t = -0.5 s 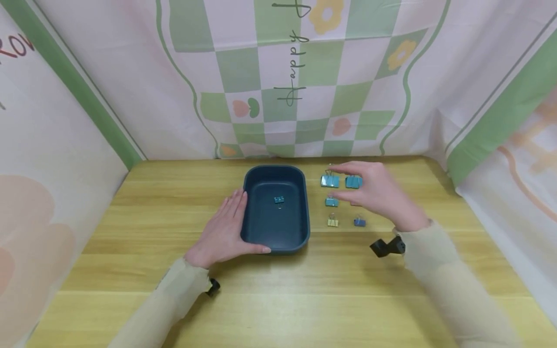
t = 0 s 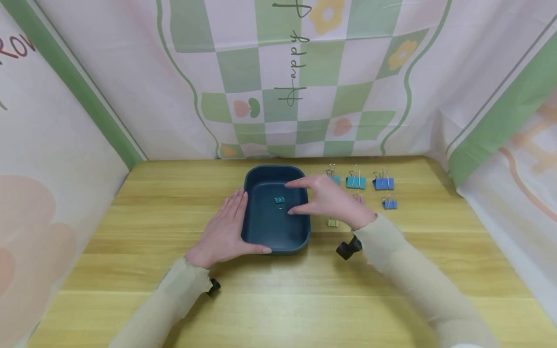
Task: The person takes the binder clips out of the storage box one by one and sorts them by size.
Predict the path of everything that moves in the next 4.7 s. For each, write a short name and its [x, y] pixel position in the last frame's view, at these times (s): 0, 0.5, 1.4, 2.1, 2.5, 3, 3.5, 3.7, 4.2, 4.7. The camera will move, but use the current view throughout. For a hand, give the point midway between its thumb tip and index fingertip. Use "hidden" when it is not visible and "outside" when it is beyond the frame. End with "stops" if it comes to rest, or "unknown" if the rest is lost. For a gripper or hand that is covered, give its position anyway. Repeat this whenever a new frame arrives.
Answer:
small teal binder clip: [279, 200] [279, 200] [279, 201] [269, 219] [268, 219] [267, 220] [270, 220] [268, 219] [300, 194] [365, 179]
right hand: [298, 200] [286, 203] [288, 203] [279, 210] [280, 212] [282, 219] [283, 222] [283, 220] [316, 198] [380, 184]

